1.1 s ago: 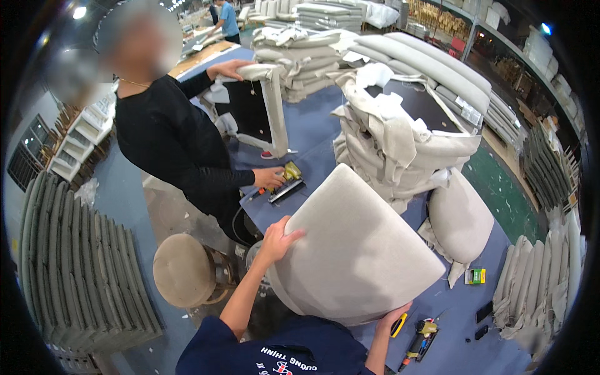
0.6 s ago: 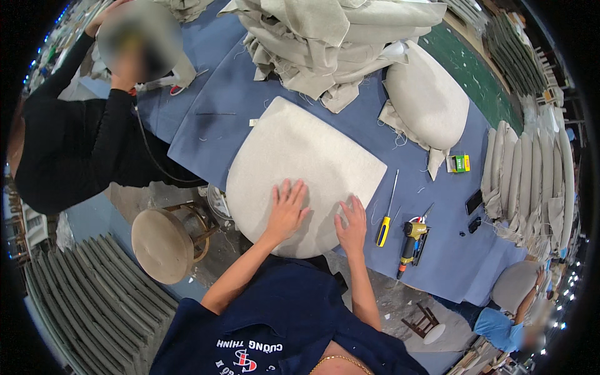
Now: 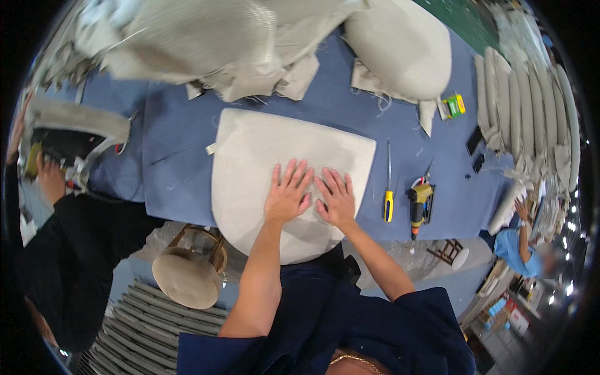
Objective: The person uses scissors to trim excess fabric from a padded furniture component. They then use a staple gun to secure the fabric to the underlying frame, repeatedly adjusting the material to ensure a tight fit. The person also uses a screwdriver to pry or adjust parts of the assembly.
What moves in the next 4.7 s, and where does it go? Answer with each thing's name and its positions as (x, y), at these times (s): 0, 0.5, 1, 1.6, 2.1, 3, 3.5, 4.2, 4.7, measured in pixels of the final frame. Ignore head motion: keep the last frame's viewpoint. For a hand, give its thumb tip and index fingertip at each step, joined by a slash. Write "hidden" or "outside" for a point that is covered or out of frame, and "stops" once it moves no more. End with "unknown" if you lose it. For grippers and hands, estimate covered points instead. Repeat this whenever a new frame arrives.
thin metal upholstery needle: (397, 185) (397, 185) (405, 168) hidden hidden (244, 103) (246, 102) (381, 145) (401, 176)
right hand: (319, 202)/(317, 178) (332, 197)/(329, 181) (401, 176)/(405, 175) (224, 106)/(229, 100) (222, 108)/(225, 108) (252, 103)/(260, 102) (255, 115)/(262, 115) (382, 151)/(387, 155) (402, 179)/(403, 176)

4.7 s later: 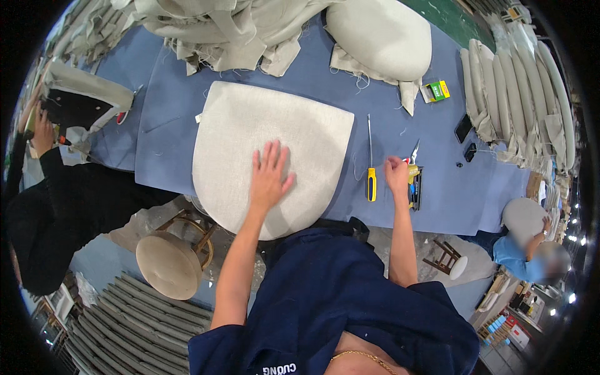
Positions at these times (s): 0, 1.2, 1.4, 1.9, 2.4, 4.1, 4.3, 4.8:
beige upholstered seat cushion: (270, 156) (270, 156) (270, 156) (270, 156) (267, 152) (371, 163) (419, 145) (384, 34)
yellow-handled screwdriver: (371, 164) (364, 98) (383, 111) (376, 152) stops
thin metal upholstery needle: (384, 157) (376, 168) stops
left hand: (292, 176)/(287, 148) (311, 194)/(320, 171) (311, 194)/(320, 170) (291, 215)/(295, 195) (218, 196)/(200, 189) (315, 188)/(324, 205) (347, 160)/(350, 160) (310, 141)/(280, 126)
right hand: (386, 162)/(387, 160) (366, 87)/(366, 91) (380, 105)/(381, 110) (360, 187)/(369, 176) (334, 221)/(337, 216) (426, 277)/(441, 248) (466, 260)/(473, 232) (445, 149)/(437, 148)

